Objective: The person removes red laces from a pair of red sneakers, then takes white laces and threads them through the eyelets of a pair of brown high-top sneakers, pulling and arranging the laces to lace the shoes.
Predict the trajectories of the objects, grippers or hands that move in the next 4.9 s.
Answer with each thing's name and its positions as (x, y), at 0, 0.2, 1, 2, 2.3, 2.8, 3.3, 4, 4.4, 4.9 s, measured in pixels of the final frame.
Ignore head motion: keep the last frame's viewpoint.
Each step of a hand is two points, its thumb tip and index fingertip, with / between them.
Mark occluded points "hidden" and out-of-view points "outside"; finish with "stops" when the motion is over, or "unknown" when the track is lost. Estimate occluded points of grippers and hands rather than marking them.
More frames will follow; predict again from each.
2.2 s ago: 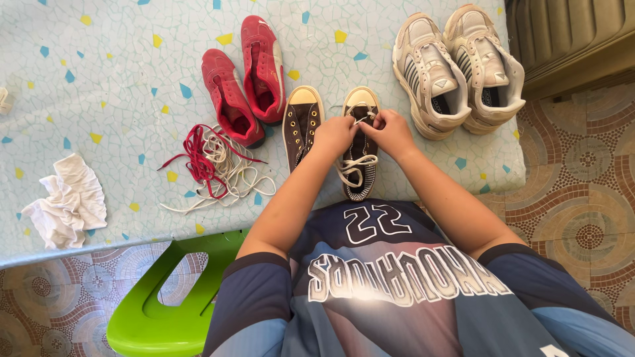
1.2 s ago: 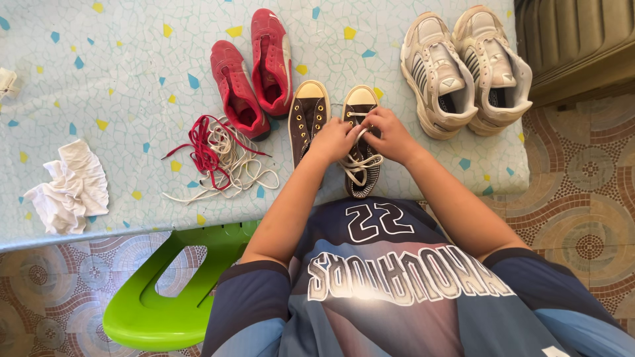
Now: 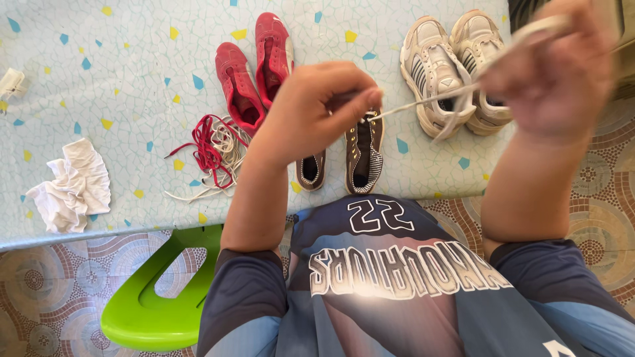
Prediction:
white shoelace: (417, 103) (420, 102) (403, 196) (302, 188) (283, 163) (271, 130) (280, 123) (297, 92) (293, 59) (261, 40)
left hand: (370, 93)/(364, 98) (360, 67)/(345, 79) (416, 206)/(401, 198) (312, 244)/(318, 214) (282, 184)/(304, 199) (275, 152)/(287, 164) (288, 153)/(312, 156) (305, 121)/(324, 122) (310, 78)/(311, 77) outside/(210, 16)
right hand: (598, 21)/(556, 26) (627, 21)/(596, 10) (423, 217)/(415, 207) (320, 228)/(313, 214) (331, 195)/(320, 212) (325, 156)/(313, 174) (341, 140)/(328, 152) (359, 99)/(332, 106) (351, 68)/(333, 77) (338, 17)/(330, 24)

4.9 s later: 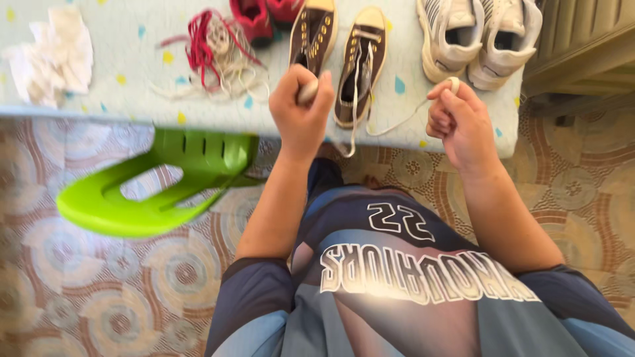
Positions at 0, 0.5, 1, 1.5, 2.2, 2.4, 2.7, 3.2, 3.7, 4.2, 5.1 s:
white shoelace: (365, 114) (372, 114) (377, 111) (376, 110) (382, 109) (385, 104) (377, 110) (334, 140) (357, 127) (352, 144) (332, 158)
brown high-top sneaker: (360, 69) (364, 118) (372, 118) (372, 120) (372, 120) (356, 89) stops
left hand: (326, 75)/(317, 92) (365, 84)/(365, 85) (379, 87)/(371, 88) (364, 96)/(366, 96) (380, 109)/(378, 101) (393, 136)/(403, 124) (403, 192)/(405, 182) (329, 112)/(355, 123) (377, 183)/(373, 181) (332, 99)/(337, 104) (308, 108)/(330, 112)
right hand: (447, 92)/(436, 98) (380, 107)/(384, 110) (378, 117)/(383, 114) (381, 116)/(387, 111) (392, 106)/(392, 114) (396, 124)/(393, 127) (391, 147)/(392, 156) (356, 215)/(351, 207) (369, 137)/(359, 150) (370, 171)/(371, 190) (365, 195)/(357, 208)

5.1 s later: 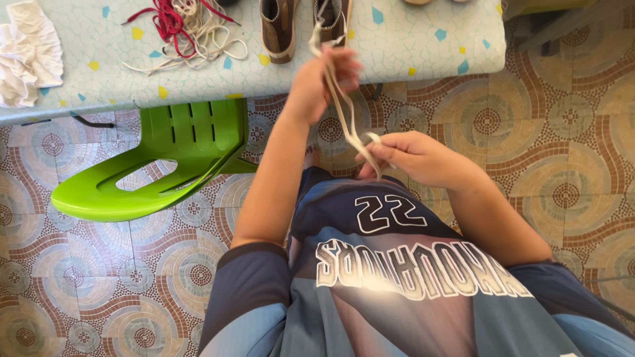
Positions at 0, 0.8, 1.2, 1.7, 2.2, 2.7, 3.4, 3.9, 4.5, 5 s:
white shoelace: (343, 107) (311, 69) (358, 12) outside outside outside outside outside outside outside
left hand: (323, 50)/(346, 58) (328, 32)/(322, 52) outside outside outside outside outside outside outside (290, 22)/(293, 27)
right hand: (376, 149)/(364, 164) (467, 21)/(436, 25) outside outside outside outside (404, 16)/(409, 17) (421, 5)/(427, 5) outside outside

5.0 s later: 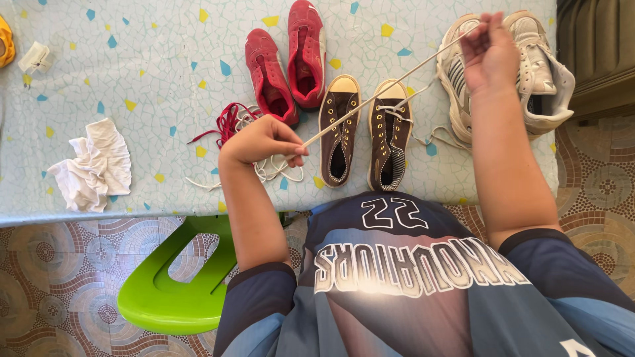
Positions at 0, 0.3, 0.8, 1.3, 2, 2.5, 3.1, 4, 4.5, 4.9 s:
white shoelace: (382, 93) (386, 96) (378, 100) (384, 106) (391, 107) (393, 106) (391, 104) (384, 101) (384, 100) (402, 97)
left hand: (301, 153)/(304, 154) (309, 157)/(312, 157) (369, 107)/(368, 104) (371, 111)/(368, 106) (383, 121)/(384, 111) (398, 124)/(399, 123) (389, 121)/(388, 122) (377, 96)/(374, 101) (379, 108)/(375, 110) (406, 93)/(395, 114)
right hand: (503, 14)/(487, 19) (497, 17)/(486, 14) (389, 127)/(385, 120) (381, 125)/(382, 116) (391, 129)/(390, 123) (391, 123)/(385, 112) (393, 117)/(389, 116) (397, 70)/(397, 72) (379, 62)/(383, 56) (387, 119)/(387, 105)

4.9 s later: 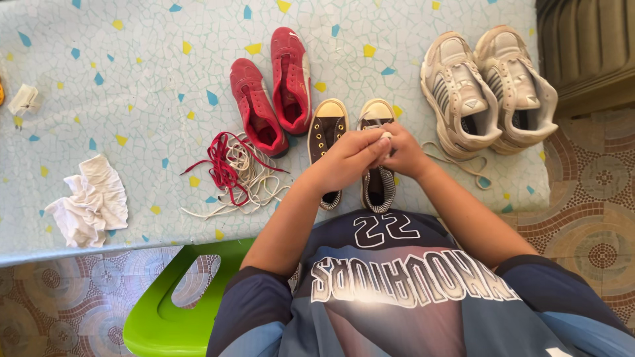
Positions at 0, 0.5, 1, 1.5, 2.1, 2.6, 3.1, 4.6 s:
white shoelace: (385, 137) (351, 160) (362, 139) (360, 137) (387, 169) (356, 118) (364, 127) (366, 131)
brown high-top sneaker: (377, 161) (377, 161) (377, 161) (377, 161) (377, 161) (377, 161) (364, 163) (366, 163)
left hand: (386, 141)/(377, 161) (301, 159)/(313, 181) (349, 128)/(341, 122) (397, 160)/(398, 144) (402, 150)/(400, 150) (284, 79)/(293, 96) (360, 147)/(362, 145) (372, 147)/(371, 140)
right hand: (374, 153)/(372, 139) (387, 150)/(386, 146) (395, 141)/(399, 136) (392, 152)/(391, 161) (412, 149)/(415, 163) (426, 158)/(426, 170) (393, 130)/(384, 125) (376, 141)/(378, 134)

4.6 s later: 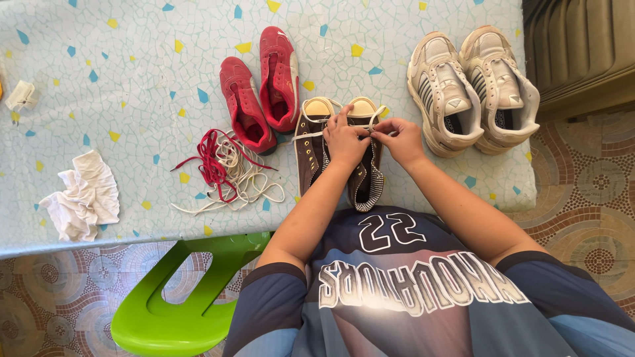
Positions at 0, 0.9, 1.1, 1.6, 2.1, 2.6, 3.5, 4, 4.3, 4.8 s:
white shoelace: (365, 125) (371, 133) (383, 136) (381, 118) (377, 124) (378, 134) (351, 122) (343, 123) (356, 125) (354, 126)
left hand: (371, 142)/(370, 134) (368, 123)/(380, 136) (386, 134)/(376, 160) (355, 99)/(369, 102) (356, 145)/(344, 130) (361, 143)/(355, 142) (298, 90)/(304, 100) (386, 135)/(385, 140) (337, 126)/(331, 133) (300, 134)/(290, 129)
right hand: (375, 135)/(377, 128) (393, 139)/(383, 142) (398, 126)/(389, 111) (407, 119)/(402, 148) (430, 88)/(417, 94) (404, 104)/(396, 105) (430, 82)/(416, 102) (435, 88)/(413, 113) (476, 69)/(453, 92) (529, 54)/(495, 73)

